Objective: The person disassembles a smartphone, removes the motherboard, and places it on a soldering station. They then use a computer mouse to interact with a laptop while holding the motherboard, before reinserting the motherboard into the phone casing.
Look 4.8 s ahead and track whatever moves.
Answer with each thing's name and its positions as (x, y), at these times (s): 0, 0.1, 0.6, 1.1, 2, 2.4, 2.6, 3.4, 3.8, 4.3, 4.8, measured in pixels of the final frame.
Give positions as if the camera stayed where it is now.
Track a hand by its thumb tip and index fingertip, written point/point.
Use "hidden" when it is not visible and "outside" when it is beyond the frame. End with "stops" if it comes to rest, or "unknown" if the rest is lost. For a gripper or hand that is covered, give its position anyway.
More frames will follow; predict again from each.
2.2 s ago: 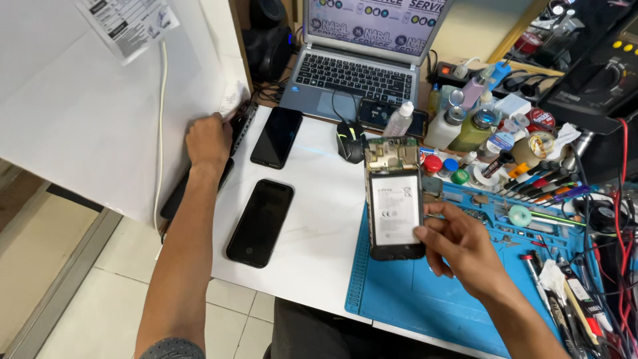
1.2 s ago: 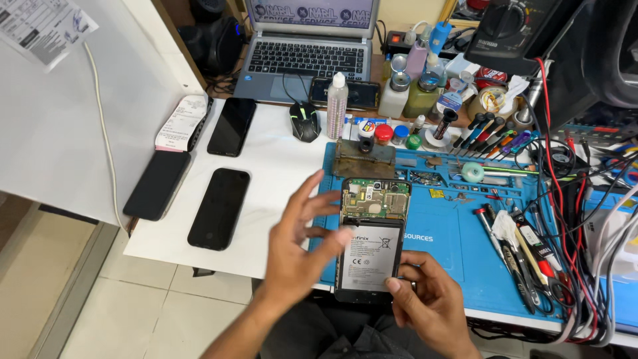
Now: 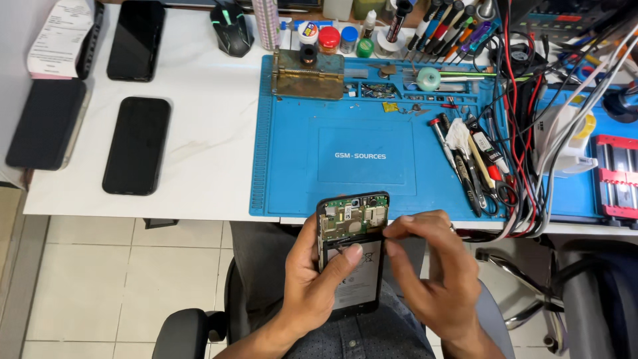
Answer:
opened smartphone body with white battery: (352, 256) (354, 252) (331, 236) (331, 246) (328, 226) (322, 231) (321, 235) (311, 230) (320, 242) (314, 240) (333, 244)
green phone motherboard: (353, 216) (356, 214) (330, 198) (328, 212) (330, 222) (324, 228) (321, 228) (313, 230) (309, 206) (303, 201) (329, 205)
beige-handled blade tool: (480, 163) (480, 163) (480, 163) (480, 163) (480, 163) (480, 163) (480, 163) (480, 163) (480, 163) (475, 145) (490, 151)
left hand: (355, 253)/(347, 210) (359, 250)/(349, 206) (335, 231)/(322, 193) (343, 227)/(331, 209) (340, 234)/(323, 229) (336, 240)/(316, 238) (337, 245)/(317, 243) (323, 240)/(305, 234) (329, 225)/(323, 205) (325, 220)/(318, 200) (351, 229)/(344, 201)
right hand: (393, 252)/(406, 228) (387, 243)/(401, 222) (360, 231)/(370, 203) (373, 221)/(381, 194) (361, 212)/(382, 197) (344, 210)/(371, 187) (339, 214)/(367, 194) (343, 211)/(365, 195) (397, 207)/(390, 203) (483, 160)/(487, 154) (493, 168)/(503, 174)

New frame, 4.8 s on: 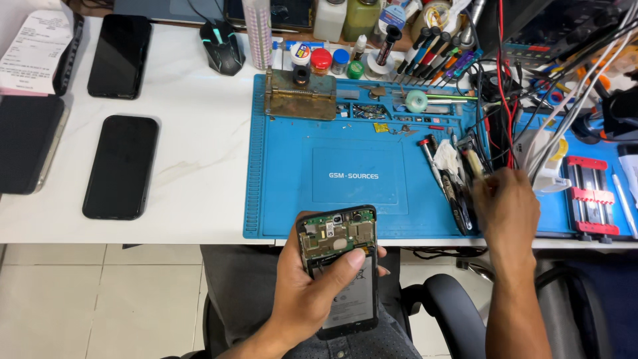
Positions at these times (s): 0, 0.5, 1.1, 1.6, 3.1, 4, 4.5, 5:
opened smartphone body with white battery: (341, 272) (319, 270) (299, 263) (299, 251) (339, 314) (376, 247) (327, 263) (201, 191)
green phone motherboard: (337, 232) (315, 233) (290, 234) (294, 241) (333, 295) (376, 227) (335, 231) (346, 189)
beige-handled blade tool: (477, 172) (444, 216) (375, 210) (337, 225) (390, 296) (420, 206) (387, 245) (379, 178)
left hand: (360, 257)/(351, 228) (334, 254)/(323, 233) (314, 251)/(299, 229) (321, 250)/(300, 227) (365, 325)/(347, 294) (380, 235)/(376, 194) (347, 241)/(336, 216) (216, 167)/(179, 147)
right hand: (481, 188)/(490, 194) (454, 226)/(427, 222) (383, 238)/(378, 202) (352, 256)/(340, 213) (397, 319)/(388, 278) (426, 219)/(402, 201) (377, 245)/(377, 238) (370, 188)/(368, 186)

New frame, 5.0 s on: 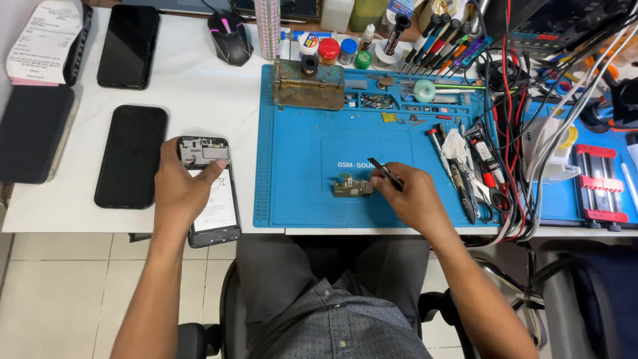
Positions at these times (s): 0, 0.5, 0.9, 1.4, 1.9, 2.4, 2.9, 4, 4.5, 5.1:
green phone motherboard: (353, 186) (351, 188) (353, 189) (308, 206) (317, 205) (319, 199) (319, 205) (235, 95) (243, 171) (325, 185)
beige-handled blade tool: (387, 175) (440, 146) (456, 153) stops
brass circuit board holder: (309, 85) (309, 85) (309, 85) (309, 85) (309, 85) (309, 85) (299, 87) (359, 175) stops
left hand: (225, 167)/(187, 147) (223, 159)/(185, 143) (348, 202)/(354, 177) (309, 229)/(286, 188) (317, 230)/(293, 189) (314, 221)/(296, 181) (316, 226)/(298, 186) (241, 179)/(83, 66) (239, 207)/(115, 154) (323, 213)/(278, 162)
right hand: (378, 184)/(375, 182) (452, 165)/(459, 141) (375, 186)/(365, 174) (304, 90)/(301, 83) (302, 71)/(308, 63) (367, 84)/(373, 79) (307, 98)/(299, 80) (294, 115)/(290, 99) (285, 101)/(277, 91) (313, 110)/(303, 102)

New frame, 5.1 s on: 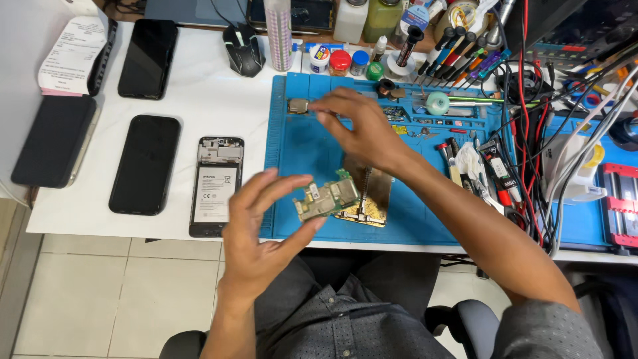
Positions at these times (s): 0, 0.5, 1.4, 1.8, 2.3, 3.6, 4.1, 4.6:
green phone motherboard: (327, 197) (393, 219) (421, 190) (394, 204) (369, 211) stops
left hand: (321, 229)/(275, 177) (386, 243)/(379, 199) (370, 187)/(352, 197) (365, 203)/(355, 210) (345, 234)/(340, 212) (361, 238)/(355, 193) (366, 231)/(364, 191) (366, 229)/(370, 198)
right hand: (319, 121)/(309, 112) (399, 243)/(403, 205) (424, 213)/(442, 182) (401, 223)/(404, 194) (377, 231)/(377, 201) (382, 223)/(381, 197) stops

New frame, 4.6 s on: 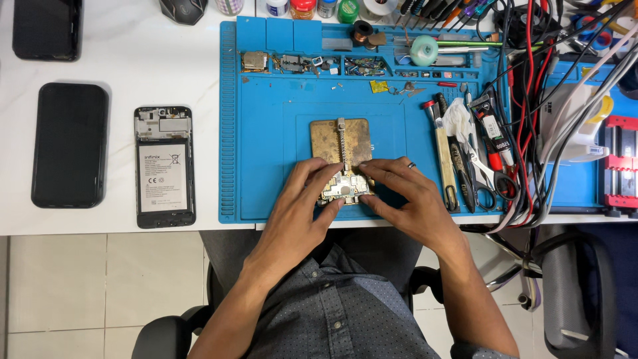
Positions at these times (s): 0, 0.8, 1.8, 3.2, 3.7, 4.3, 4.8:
green phone motherboard: (345, 186) (350, 187) (372, 244) (370, 292) (371, 279) (370, 264) (244, 236)
left hand: (341, 207)/(344, 172) (339, 213)/(345, 173) (350, 263)/(338, 247) (387, 333)/(352, 272) (373, 321)/(352, 253) (369, 305)/(354, 239) (247, 281)/(220, 214)
right hand: (363, 200)/(358, 171) (366, 202)/(362, 169) (392, 261)/(422, 232) (397, 310)/(384, 245) (402, 310)/(409, 246) (397, 290)/(411, 234) (366, 246)/(364, 203)

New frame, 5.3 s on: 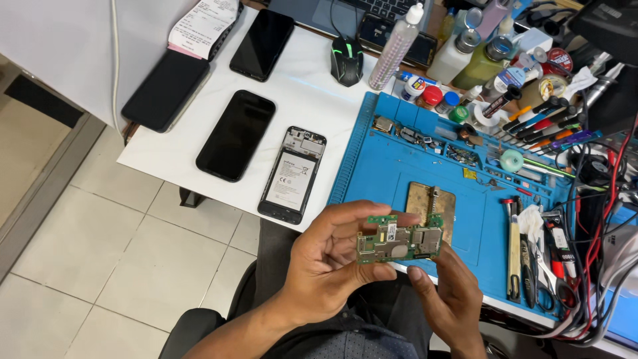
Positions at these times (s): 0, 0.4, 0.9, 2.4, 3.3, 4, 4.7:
green phone motherboard: (399, 240) (370, 240) (356, 234) (251, 151) (306, 187) (307, 184) (309, 181)
black LED computer mouse: (346, 61) (346, 61) (346, 61) (337, 56) (332, 58) stops
left hand: (393, 277)/(385, 216) (353, 275)/(344, 216) (333, 264)/(327, 208) (251, 183)/(223, 136) (301, 222)/(292, 166) (301, 217)/(294, 164) (301, 214)/(296, 163)
right hand: (414, 277)/(421, 245) (388, 271)/(394, 237) (376, 266)/(380, 237) (326, 71)/(333, 45) (319, 71)/(327, 44) stops

